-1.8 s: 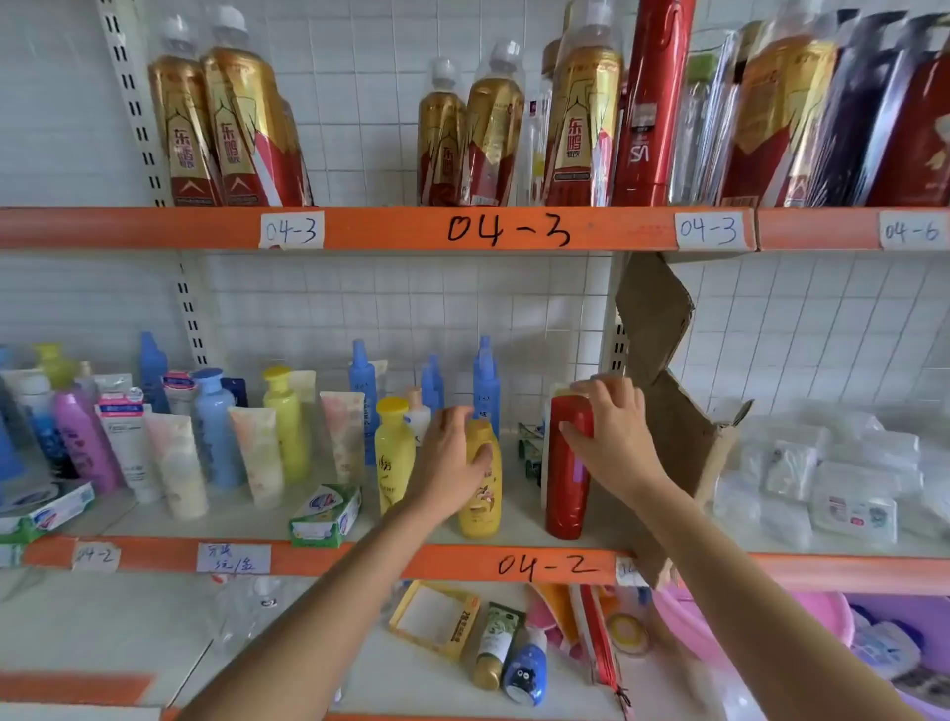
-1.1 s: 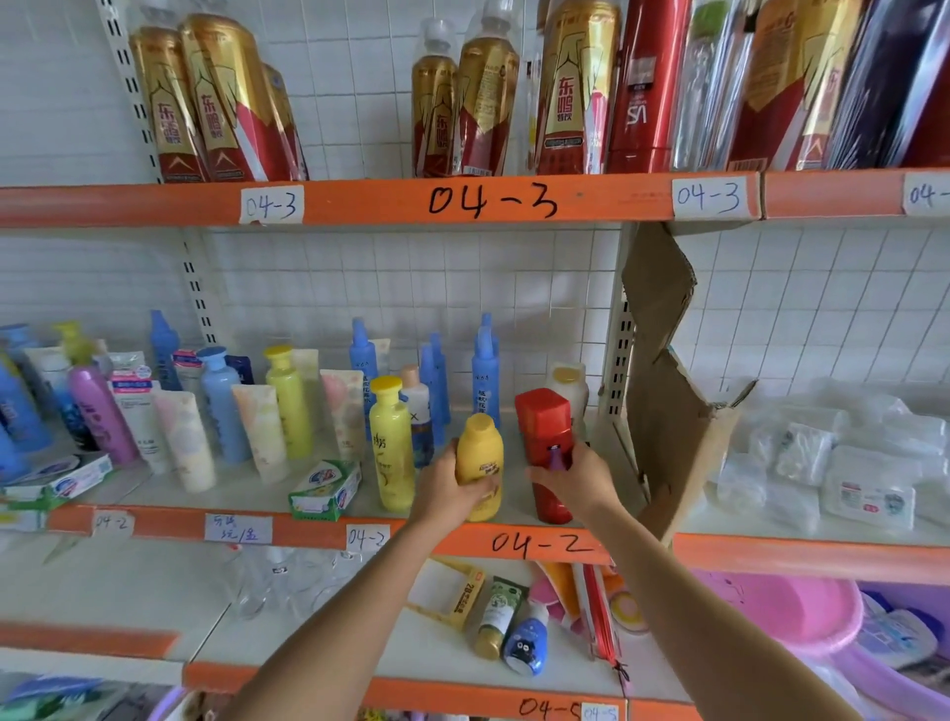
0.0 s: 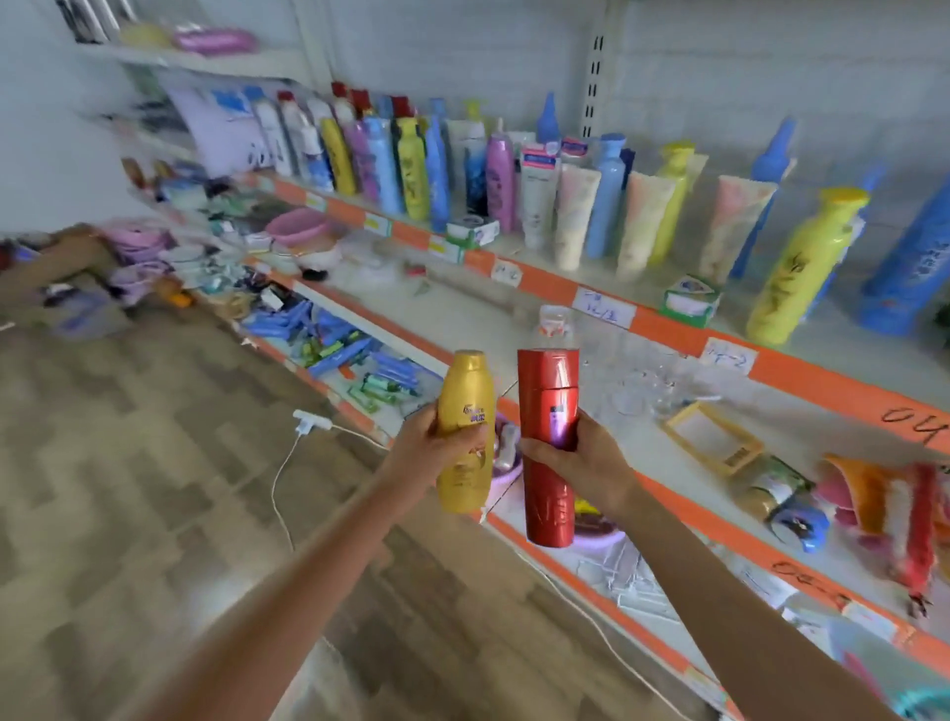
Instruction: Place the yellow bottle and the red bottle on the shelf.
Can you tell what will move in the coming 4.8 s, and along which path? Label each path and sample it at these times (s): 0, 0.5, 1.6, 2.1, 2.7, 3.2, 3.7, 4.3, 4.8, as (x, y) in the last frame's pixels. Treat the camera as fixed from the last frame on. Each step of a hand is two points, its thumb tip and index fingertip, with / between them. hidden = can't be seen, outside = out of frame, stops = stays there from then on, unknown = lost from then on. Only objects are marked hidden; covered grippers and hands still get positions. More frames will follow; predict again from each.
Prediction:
yellow shampoo bottle: (466, 433) (322, 397) (239, 270) (229, 226) (225, 196) (237, 167) (233, 159) (237, 153) (249, 154)
red shampoo bottle: (549, 446) (376, 378) (267, 253) (253, 212) (235, 184) (250, 145) (244, 122) (255, 127) (254, 126)
left hand: (492, 432)/(483, 418) (330, 388)/(332, 389) (239, 256)/(247, 260) (233, 216)/(233, 215) (224, 187)/(230, 185) (240, 160)/(245, 158) (233, 154)/(237, 152) (235, 151)/(239, 147) (241, 153)/(250, 146)
right hand: (520, 443)/(537, 423) (368, 385)/(386, 367) (264, 262)/(285, 253) (250, 222)/(269, 215) (238, 195)/(255, 188) (253, 156)/(269, 145) (246, 135)/(264, 124) (257, 143)/(276, 134) (252, 155)/(258, 142)

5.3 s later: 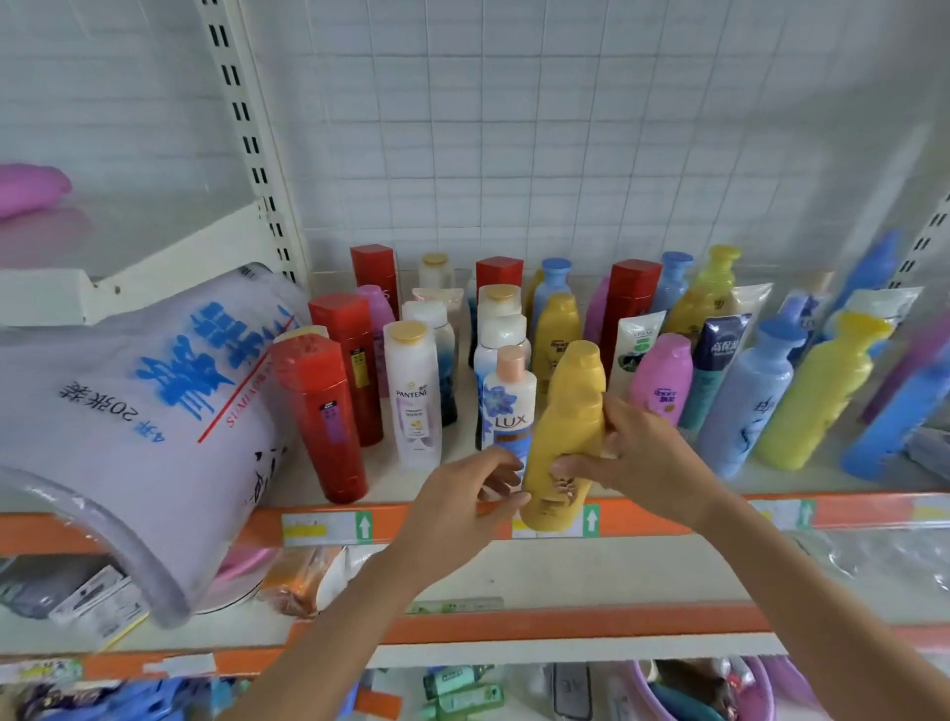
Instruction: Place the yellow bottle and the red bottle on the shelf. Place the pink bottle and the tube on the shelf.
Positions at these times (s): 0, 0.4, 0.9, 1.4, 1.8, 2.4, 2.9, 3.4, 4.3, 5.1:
yellow shampoo bottle: (564, 453) (584, 434) (581, 428) (582, 437) stops
red shampoo bottle: (324, 418) (324, 418) (324, 418) (328, 418) (326, 421) (329, 421) (329, 424) (332, 414) (328, 408) (343, 445)
white Pantene bottle with grey label: (294, 339) (294, 339) (294, 339) (321, 361) (342, 379) (374, 405) (382, 407) (426, 429) (423, 421) (423, 421)
pink shampoo bottle: (377, 324) (377, 324) (377, 324) (377, 324) (377, 324) (377, 324) (377, 324) (377, 324) (377, 324) (388, 343)
left hand: (533, 494)/(523, 467) (507, 496)/(511, 478) (462, 439)/(462, 420) (330, 310)/(318, 304) (331, 340)/(315, 351) (367, 337)/(356, 317) (346, 383)/(339, 334) (333, 370)/(337, 325) (360, 304)/(344, 302) (370, 305)/(378, 303)
right hand: (547, 463)/(574, 426) (569, 438)/(592, 397) (558, 390)/(568, 337) (412, 350)/(402, 312) (394, 360)/(399, 322) (377, 343)/(373, 287) (357, 372)/(374, 346) (396, 389)/(416, 349) (422, 315)/(416, 303) (444, 303)/(441, 299)

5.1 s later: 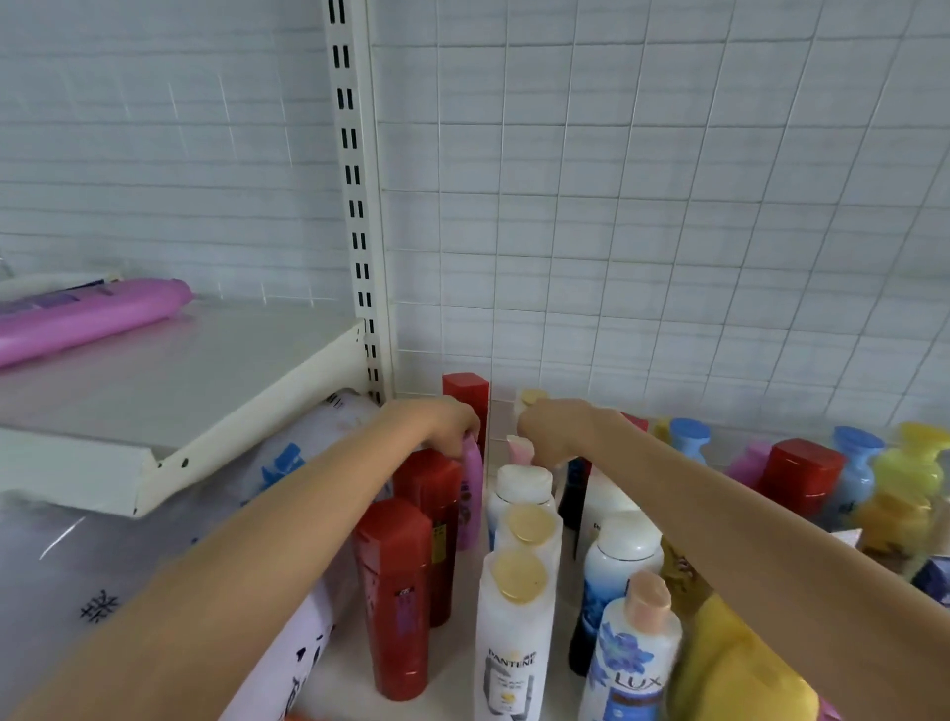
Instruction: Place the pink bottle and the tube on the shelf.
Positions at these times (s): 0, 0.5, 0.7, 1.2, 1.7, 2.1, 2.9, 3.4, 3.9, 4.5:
pink shampoo bottle: (469, 491) (444, 400) (488, 326) outside hidden hidden hidden hidden hidden hidden
pale pink tube: (521, 450) (529, 403) (590, 337) outside hidden hidden hidden hidden outside outside
left hand: (457, 450)/(465, 444) (483, 372)/(463, 352) (523, 290)/(495, 272) outside/(908, 273) outside unknown
right hand: (542, 457)/(537, 448) (535, 380)/(554, 373) (614, 294)/(625, 306) outside unknown

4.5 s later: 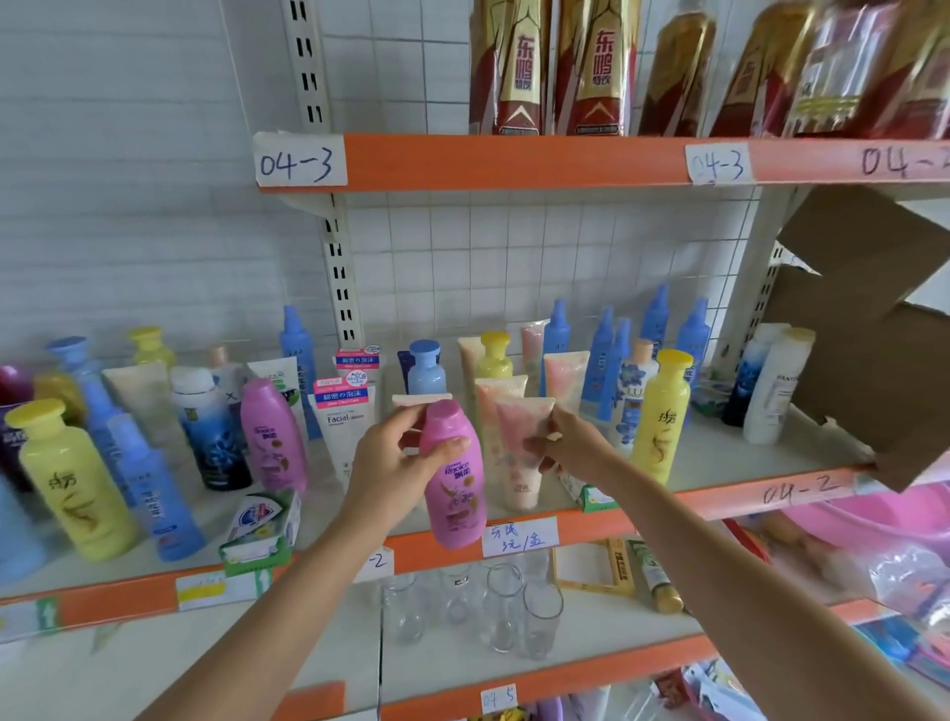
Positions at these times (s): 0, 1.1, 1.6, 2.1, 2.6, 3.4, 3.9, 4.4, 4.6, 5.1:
pink shampoo bottle: (453, 473) (360, 484) (326, 473) (265, 468) stops
green and white soap box stack: (261, 531) hidden (274, 512) (187, 524) (287, 548) (709, 506) (728, 472) (747, 458) (770, 453) (821, 440)
green and white soap box: (588, 491) (588, 491) (588, 491) (588, 491) (588, 491) (609, 488) (587, 474) (618, 486) (693, 494) (788, 452)
left hand: (463, 439)/(452, 408) (363, 458)/(356, 421) (278, 529)/(270, 501) (187, 510)/(174, 493) (284, 551)/(282, 519) (639, 496)/(614, 461) (630, 480)/(595, 450) (663, 493)/(621, 462) (766, 504)/(702, 474) (821, 471)/(791, 433)
right hand: (526, 443)/(539, 433) (346, 491)/(365, 450) (314, 466)/(336, 440) (242, 465)/(272, 431) (305, 559)/(301, 516) (690, 539)/(710, 482) (719, 502)/(722, 458) (750, 477)/(731, 436) (769, 467)/(749, 427) (828, 453)/(787, 413)

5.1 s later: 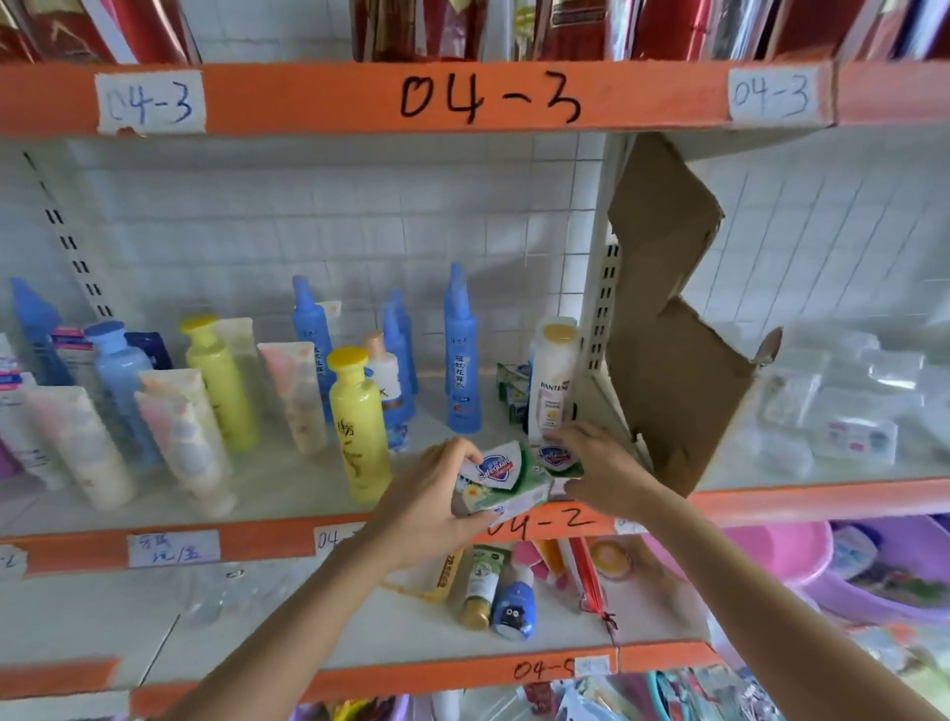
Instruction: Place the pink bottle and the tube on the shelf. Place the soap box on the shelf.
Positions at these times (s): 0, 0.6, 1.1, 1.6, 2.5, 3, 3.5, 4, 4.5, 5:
pale pink tube: (187, 453) (187, 453) (187, 453) (181, 456) (260, 434) (252, 434) (256, 413) stops
green and white soap box: (502, 479) (553, 438) stops
blue spray bottle: (313, 339) (313, 339) (313, 339) (313, 339) (313, 339) (313, 339) (313, 339) (304, 324) (304, 286) (411, 286)
left hand: (496, 510)/(483, 459) (519, 450)/(526, 418) (298, 391)/(309, 386) (137, 393)/(158, 383) (164, 370)/(180, 367) (196, 361)/(210, 358) (271, 349)/(277, 360) (255, 353)/(269, 367) (269, 350)/(287, 349) (355, 309)/(366, 304)
right hand: (567, 483)/(542, 429) (569, 462)/(571, 419) (382, 371)/(378, 335) (208, 396)/(219, 369) (275, 385)/(270, 385) (265, 392)/(267, 372) (310, 320)/(320, 307) (284, 329)/(303, 315) (317, 281)/(316, 260) (405, 287)/(425, 253)

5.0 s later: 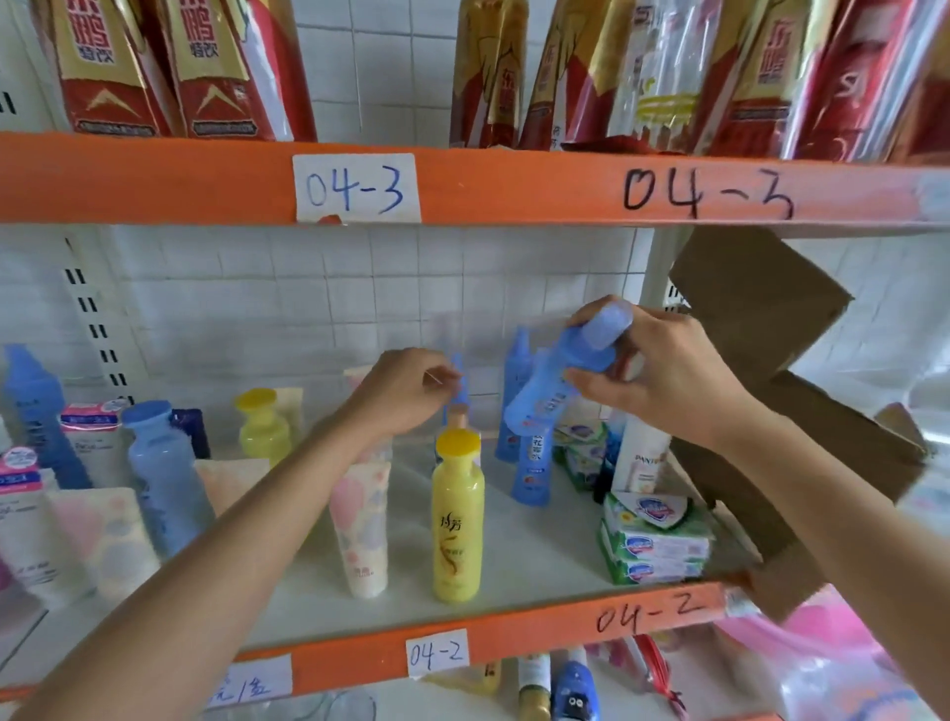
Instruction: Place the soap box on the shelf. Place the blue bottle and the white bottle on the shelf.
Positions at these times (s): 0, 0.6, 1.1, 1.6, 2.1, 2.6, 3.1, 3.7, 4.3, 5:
blue spray bottle: (561, 372) (560, 470) (565, 474) (557, 460) (561, 459) (558, 481) (558, 481) (558, 481) (558, 481) hidden
white Pantene bottle with purple label: (641, 458) (641, 458) (641, 458) (655, 451) (675, 428) (621, 441) (590, 451) (543, 524) outside outside
dark blue bottle with white cap: (610, 453) (610, 453) (610, 453) (610, 453) (610, 453) (610, 453) (636, 443) (636, 492) (310, 623) outside
left hand: (453, 385)/(458, 378) (478, 401)/(480, 396) (580, 418)/(557, 413) (571, 411)/(542, 411) (578, 386)/(553, 356) (653, 435)/(627, 417) (619, 439)/(591, 427) (590, 502)/(544, 492) (180, 702)/(151, 681) outside
right hand: (564, 375)/(576, 336) (553, 437)/(570, 425) (593, 427)/(588, 399) (649, 435)/(661, 395) (656, 395)/(685, 353) (696, 343)/(674, 358) (614, 453)/(629, 414) (598, 472)/(602, 413) (266, 617)/(265, 535) outside

